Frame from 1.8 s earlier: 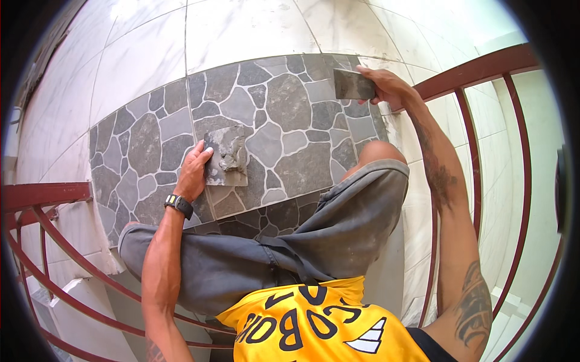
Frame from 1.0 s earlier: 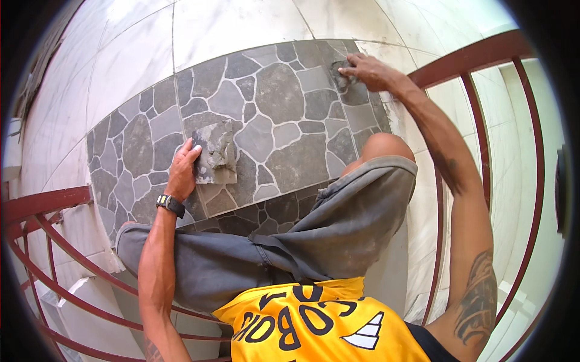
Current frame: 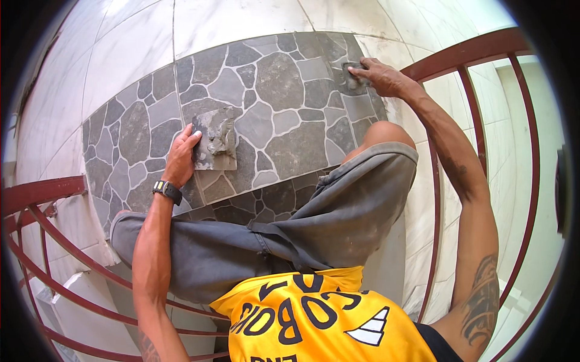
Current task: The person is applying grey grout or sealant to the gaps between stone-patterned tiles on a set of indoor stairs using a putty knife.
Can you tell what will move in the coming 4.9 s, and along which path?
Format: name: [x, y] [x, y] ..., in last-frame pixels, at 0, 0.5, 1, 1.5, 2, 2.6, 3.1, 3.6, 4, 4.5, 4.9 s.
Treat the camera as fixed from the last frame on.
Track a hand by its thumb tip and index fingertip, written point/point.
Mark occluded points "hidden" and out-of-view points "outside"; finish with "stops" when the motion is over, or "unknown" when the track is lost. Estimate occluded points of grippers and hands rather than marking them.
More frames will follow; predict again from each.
flat metal plate loaded with grey grout: [215, 139] [223, 134] [224, 134] [221, 132] [220, 139] [222, 139] [218, 140] [220, 139] [221, 138] [227, 137] [222, 140]
small rectangular putty knife: [354, 75] [315, 80] [254, 126] [349, 71] [356, 92] [363, 118] [360, 141] [375, 144] [373, 106] [326, 29] [323, 43]
left hand: [201, 132]/[204, 121] [203, 125]/[211, 115] [208, 123]/[219, 111] [202, 123]/[210, 112] [206, 127]/[213, 119] [205, 127]/[211, 121] [201, 130]/[204, 122] [204, 128]/[202, 122] [204, 129]/[207, 119] stops
right hand: [376, 81]/[349, 68] [336, 97]/[303, 75] [289, 129]/[249, 114] [371, 82]/[342, 66] [380, 96]/[354, 85] [385, 121]/[361, 111] [381, 146]/[358, 136] [393, 155]/[373, 140] [383, 115]/[374, 98] [322, 28]/[330, 25] [333, 46]/[329, 42]

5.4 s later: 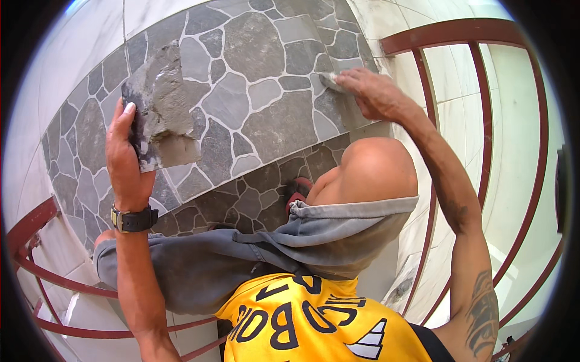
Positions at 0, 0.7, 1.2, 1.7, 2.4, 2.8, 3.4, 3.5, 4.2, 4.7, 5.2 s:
flat metal plate loaded with grey grout: [161, 113] [199, 111] [193, 103] [181, 101] [162, 108] [168, 114] [150, 115] [149, 115] [152, 110] [151, 124] [145, 129]
small rectangular putty knife: [333, 83] [399, 103] [222, 142] [235, 118] outside [298, 9] [380, 81] [364, 28] [299, 16] outside outside
left hand: [126, 112]/[135, 94] [169, 110]/[180, 97] [161, 106]/[172, 85] [150, 103]/[161, 74] [128, 116]/[139, 84] [134, 117]/[140, 96] [115, 121]/[126, 96] [117, 121]/[127, 96] [117, 120]/[125, 101] [115, 132]/[122, 109] [106, 139]/[112, 116]
right hand: [359, 92]/[340, 78] [408, 123]/[400, 101] [273, 155]/[194, 112] [285, 137]/[241, 124] [336, 1]/outside [322, 13]/[298, 5] [393, 94]/[371, 78] [382, 38]/[368, 27] [307, 18]/[310, 18] outside outside

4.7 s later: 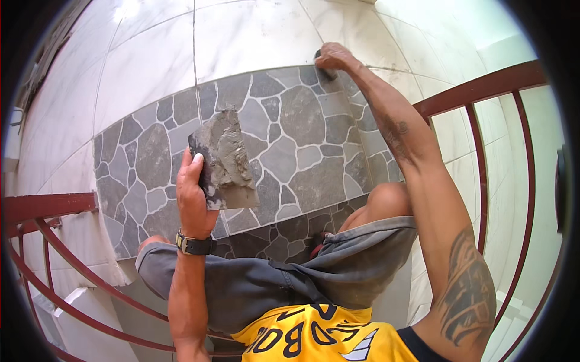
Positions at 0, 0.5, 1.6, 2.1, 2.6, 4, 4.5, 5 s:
flat metal plate loaded with grey grout: [223, 163] [217, 166] [211, 170] [205, 170] [215, 169] [130, 148] [131, 147] [123, 147]
small rectangular putty knife: [322, 62] [351, 67] [391, 116] [369, 69] [385, 114] [314, 79] [319, 65] [198, 76]
left hand: [195, 160]/[198, 143] [184, 163]/[187, 146] [188, 166]/[195, 146] [186, 165]/[189, 150] [194, 162]/[197, 147] [108, 162]/[112, 147] [108, 163]/[112, 148] [101, 162]/[106, 144]
right hand: [317, 57]/[324, 53] [348, 64]/[356, 65] [396, 137]/[386, 127] [381, 71]/[367, 63] [400, 121]/[383, 112] [319, 81]/[314, 74] [319, 64]/[326, 65] [197, 81]/[205, 80]

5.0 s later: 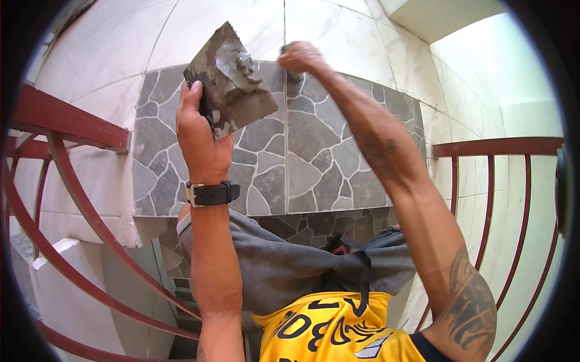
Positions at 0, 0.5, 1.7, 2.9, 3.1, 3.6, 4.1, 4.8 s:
flat metal plate loaded with grey grout: [229, 81] [201, 105] [247, 100] [250, 90] [242, 89] [254, 83] [234, 81] [232, 79]
small rectangular putty knife: [286, 56] [307, 58] [329, 96] [334, 105] [326, 117] [326, 144] [316, 105] [309, 92]
left hand: [194, 85]/[205, 70] [170, 109]/[177, 96] [222, 92]/[223, 83] [216, 83]/[221, 73] [214, 83]/[222, 74] [223, 79]/[227, 72] [233, 107]/[211, 80] [233, 105]/[210, 81]
right hand: [285, 61]/[291, 64] [308, 59]/[310, 57] [347, 95]/[329, 82] [345, 96]/[333, 106] [341, 91]/[315, 110] [341, 122]/[314, 132] [332, 85]/[307, 99] [314, 92]/[311, 85]

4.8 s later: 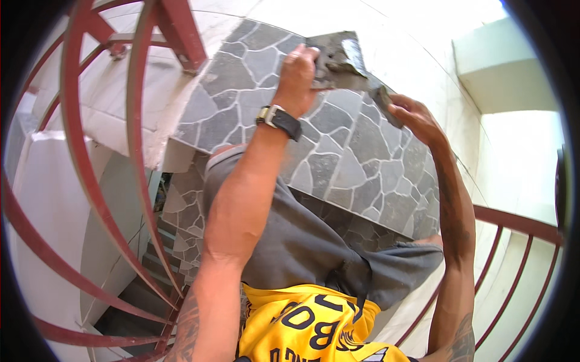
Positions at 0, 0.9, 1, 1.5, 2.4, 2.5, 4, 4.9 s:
flat metal plate loaded with grey grout: [336, 62] [331, 61] [334, 60] [341, 61] [324, 53] [324, 52] [308, 47] [312, 47]
small rectangular putty knife: [387, 106] [380, 81] [378, 81] [381, 89] [365, 107] [370, 110] [358, 140] [369, 68]
left hand: [324, 83]/[319, 52] [309, 51]/[313, 53] [312, 50]/[316, 52] [325, 55]/[326, 51] [301, 43]/[306, 46] [299, 44]/[303, 46] [285, 36]/[293, 37] [289, 40]/[293, 40]
right hand: [394, 106]/[389, 101] [389, 97]/[379, 81] [385, 95]/[376, 78] [383, 97]/[374, 80] [376, 121]/[366, 101] [377, 121]/[366, 102] [370, 158]/[360, 139] [377, 72]/[374, 68]

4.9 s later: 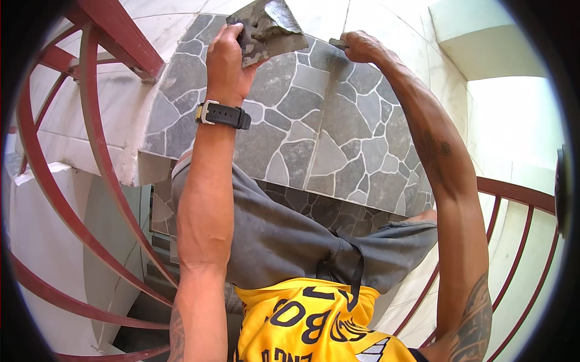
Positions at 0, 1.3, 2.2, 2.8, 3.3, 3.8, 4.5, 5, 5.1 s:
flat metal plate loaded with grey grout: [266, 31] [256, 33] [283, 58] [280, 48] [256, 36] [251, 33] [243, 30] [229, 28] [220, 31]
small rectangular putty knife: [338, 43] [352, 112] [328, 38] [362, 61] [366, 49] [325, 44] [307, 21] hidden hidden
left hand: [239, 29]/[245, 28] [246, 41]/[238, 33] [262, 35]/[263, 32] [254, 34]/[259, 30] [229, 29]/[234, 30] [229, 29]/[235, 30] [219, 26]/[230, 28] [205, 27]/[215, 25] [199, 29]/[209, 26]
right hand: [347, 47]/[343, 43] [362, 114]/[353, 110] [361, 45]/[330, 24] [387, 64]/[362, 51] [375, 52]/[375, 52] [334, 51]/[335, 47] [311, 29]/[314, 26] [278, 29]/[281, 25] [269, 28]/[273, 24]

